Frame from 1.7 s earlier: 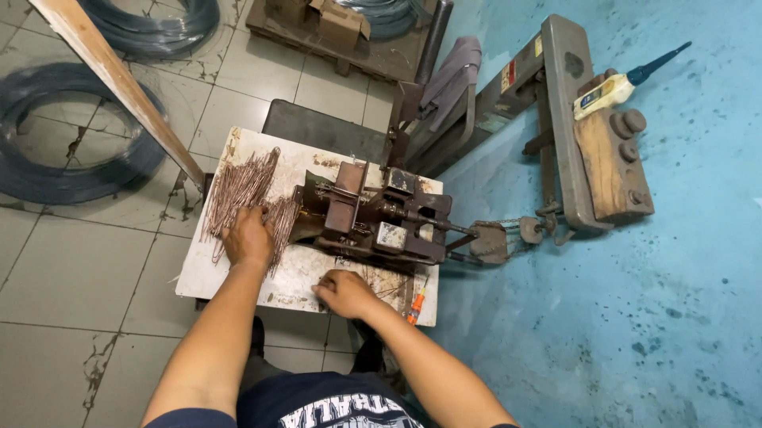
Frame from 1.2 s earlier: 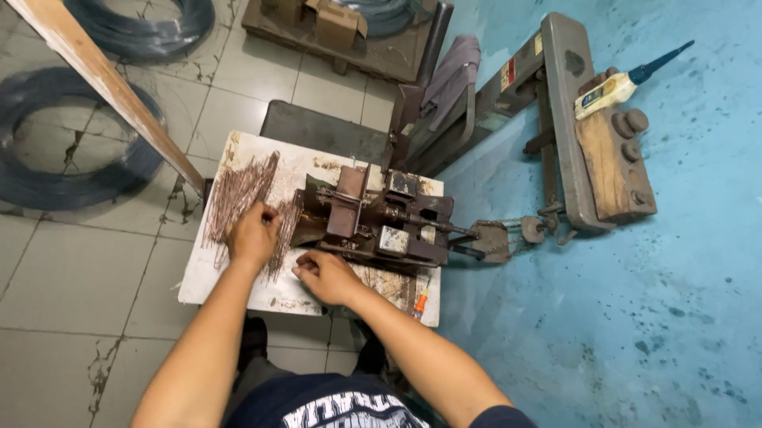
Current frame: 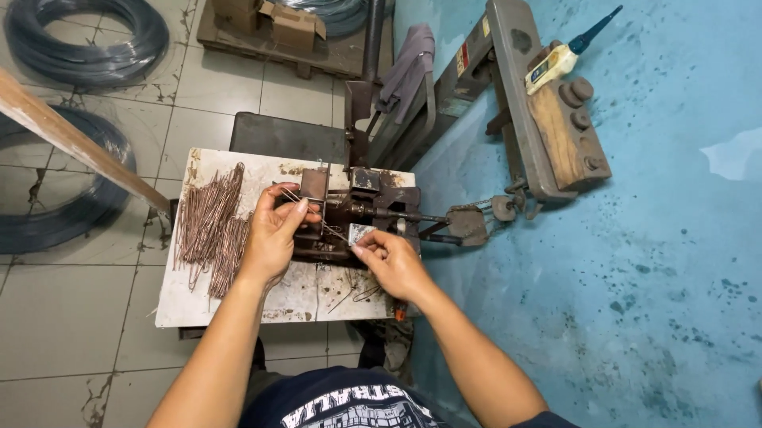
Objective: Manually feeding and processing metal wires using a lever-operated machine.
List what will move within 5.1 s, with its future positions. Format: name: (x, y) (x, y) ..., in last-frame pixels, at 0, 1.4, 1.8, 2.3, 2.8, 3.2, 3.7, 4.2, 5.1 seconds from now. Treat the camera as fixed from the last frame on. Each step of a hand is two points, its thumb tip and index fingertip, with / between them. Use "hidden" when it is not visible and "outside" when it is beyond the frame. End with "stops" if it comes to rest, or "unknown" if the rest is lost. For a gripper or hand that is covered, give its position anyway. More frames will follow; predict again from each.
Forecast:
black-handled clamp lever: (368, 78) (368, 78) (368, 78) (368, 78) (368, 78) (368, 78) (368, 78) (368, 78) (379, 92)
copper-colored wire piece: (317, 216) (339, 206) (339, 208) (322, 202) (319, 203) (317, 201) (316, 199) hidden hidden
left hand: (302, 204)/(293, 185) (335, 238)/(330, 204) (332, 227)/(333, 206) (327, 218)/(331, 214) (323, 216)/(332, 209) (321, 218)/(333, 199) (323, 220)/(335, 196) (351, 180)/(337, 157) (429, 58)/(419, 77)
right hand: (361, 256)/(359, 253) (380, 208)/(376, 207) (376, 221)/(373, 219) (384, 245)/(384, 241) (432, 230)/(434, 234) (421, 231)/(423, 204) (420, 259)/(425, 247) (409, 270)/(415, 239) (414, 279)/(421, 254)

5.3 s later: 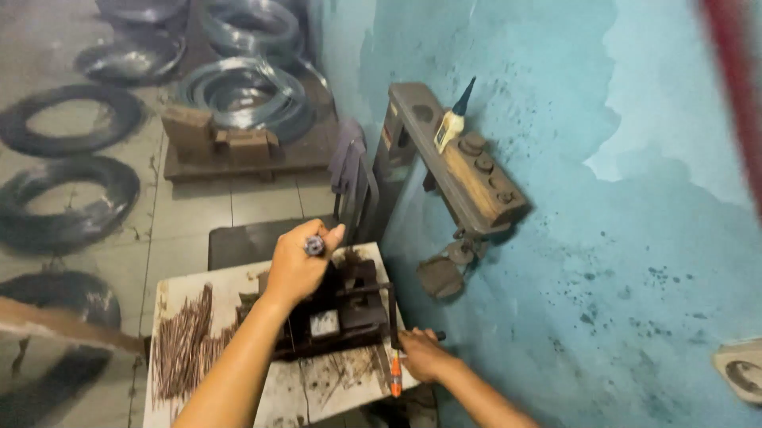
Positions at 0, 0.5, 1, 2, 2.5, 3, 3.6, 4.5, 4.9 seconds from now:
black-handled clamp lever: (317, 250) (330, 325) stops
metal crank handle: (393, 316) (392, 289) (390, 279) (390, 291) (384, 267) (390, 317) (378, 259) (381, 252) (391, 297)
left hand: (341, 230)/(316, 252) (360, 368)/(347, 366) (356, 364)/(348, 368) stops
right hand: (399, 357)/(392, 338) (425, 294)/(419, 275) (396, 297)/(378, 268) (387, 308)/(390, 305) (412, 253)/(408, 237) (399, 352)/(404, 342) (380, 247)/(379, 240) (387, 230)/(385, 219) (404, 324)/(407, 324)

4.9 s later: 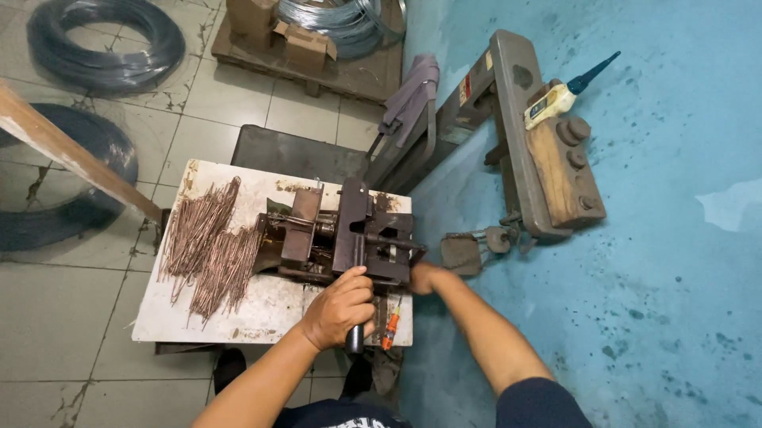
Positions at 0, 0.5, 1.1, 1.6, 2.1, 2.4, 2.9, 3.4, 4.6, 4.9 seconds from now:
black-handled clamp lever: (358, 260) (359, 259) (365, 247) (382, 167) (374, 122) (372, 123) (370, 110) stops
metal crank handle: (417, 258) (419, 272) (425, 277) (441, 282) (439, 281) (438, 281) (434, 284) (426, 261) stops
copper-colored wire piece: (295, 222) (295, 222) (295, 222) hidden hidden hidden (269, 222) (214, 269) hidden hidden
left hand: (377, 314)/(366, 316) (382, 316)/(367, 313) (391, 301)/(379, 300) (422, 154)/(400, 161) (392, 122)/(374, 84) (380, 133)/(373, 93) (272, 218)/(267, 212) (223, 278)/(219, 271) (228, 235)/(223, 235) (211, 217)/(216, 217)
right hand: (416, 286)/(418, 288) (401, 297)/(409, 320) (402, 297)/(411, 306) (417, 292)/(416, 298) (415, 293)/(416, 301) (414, 291)/(416, 298) (413, 306)/(423, 306) (297, 323)/(301, 319) (226, 289)/(227, 277) (230, 274)/(235, 255)

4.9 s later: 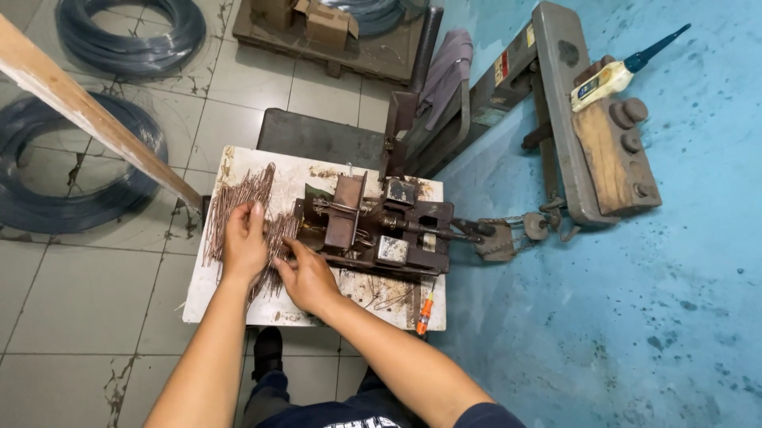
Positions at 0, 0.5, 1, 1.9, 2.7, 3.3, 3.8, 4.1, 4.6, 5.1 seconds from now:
metal crank handle: (474, 238) (474, 238) (474, 238) (474, 238) (474, 238) (464, 245) (460, 239) (455, 250) (455, 252) (466, 278)
copper-colored wire piece: (269, 235) (335, 238) (381, 219) (370, 219) (351, 212) (352, 207) (350, 209) (352, 209) hidden hidden
left hand: (257, 206)/(261, 205) (317, 242)/(306, 234) (359, 235)/(359, 215) (369, 250)/(365, 216) (358, 227)/(364, 221) (352, 226)/(363, 215) (350, 232)/(367, 208) (355, 236)/(366, 209) (397, 164)/(387, 130) (471, 69)/(449, 54)
right hand: (278, 262)/(281, 243) (377, 264)/(372, 261) (426, 228)/(426, 230) (407, 226)/(406, 229) (429, 270)/(421, 253) (457, 256)/(459, 253) (454, 254)/(455, 231) (446, 272)/(448, 261) (431, 285)/(444, 250) (449, 320)/(450, 292)

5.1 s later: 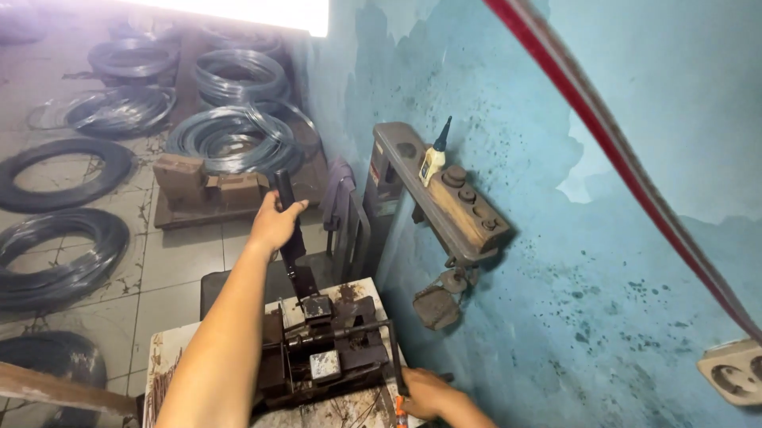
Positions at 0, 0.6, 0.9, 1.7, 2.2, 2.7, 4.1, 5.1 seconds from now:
black-handled clamp lever: (292, 226) (322, 345) (327, 357) stops
metal crank handle: (395, 357) (384, 289) (379, 305) (378, 288) (387, 358) (378, 303) (392, 333) (383, 346)
left hand: (304, 204)/(292, 197) (354, 376)/(339, 388) (354, 400)/(347, 402) (353, 403)/(347, 408) (351, 400)/(345, 408) (354, 399)/(348, 406) (354, 397)/(347, 404) (360, 398)/(350, 398)
right hand: (402, 404)/(397, 377) (399, 269)/(402, 259) (383, 301)/(376, 290) (388, 263)/(387, 251) (418, 412)/(414, 394) (385, 292)/(381, 286) (431, 360)/(428, 349) (381, 392)/(413, 400)

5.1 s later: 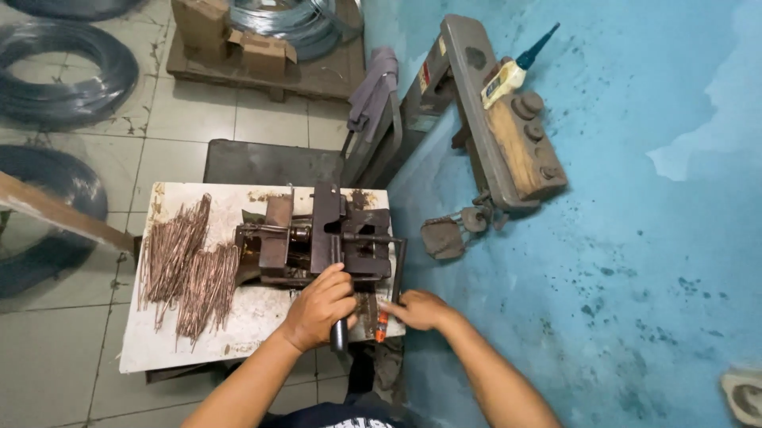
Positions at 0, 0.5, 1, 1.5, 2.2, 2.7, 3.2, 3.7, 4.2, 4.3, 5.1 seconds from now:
black-handled clamp lever: (336, 259) (346, 238) (334, 131) (325, 110) stops
metal crank handle: (399, 269) (423, 278) (421, 274) (412, 272) (395, 251) stops
copper-colored wire piece: (272, 231) (272, 231) hidden hidden (190, 284) hidden hidden hidden hidden hidden hidden
copper-colored wire piece: hidden hidden hidden hidden hidden hidden (206, 278) (208, 268) (204, 258) (205, 257) (206, 248)
left hand: (362, 310)/(351, 307) (379, 254)/(358, 264) (352, 116)/(336, 105) (301, 153)/(298, 122) (202, 294)/(194, 283) (202, 283)/(193, 283) (209, 262)/(203, 265) (208, 257)/(205, 257) (199, 250)/(194, 250) (197, 245)/(192, 245) (191, 238)/(183, 227)
right hand: (379, 307)/(406, 322) (400, 301)/(417, 315) (397, 291)/(408, 300) (393, 290)/(404, 287) (262, 331)/(264, 327) (205, 316)/(206, 306) (208, 298)/(209, 286) (210, 295)/(213, 286) (210, 290)/(215, 269) (210, 292)/(211, 270) (215, 293)/(218, 262)

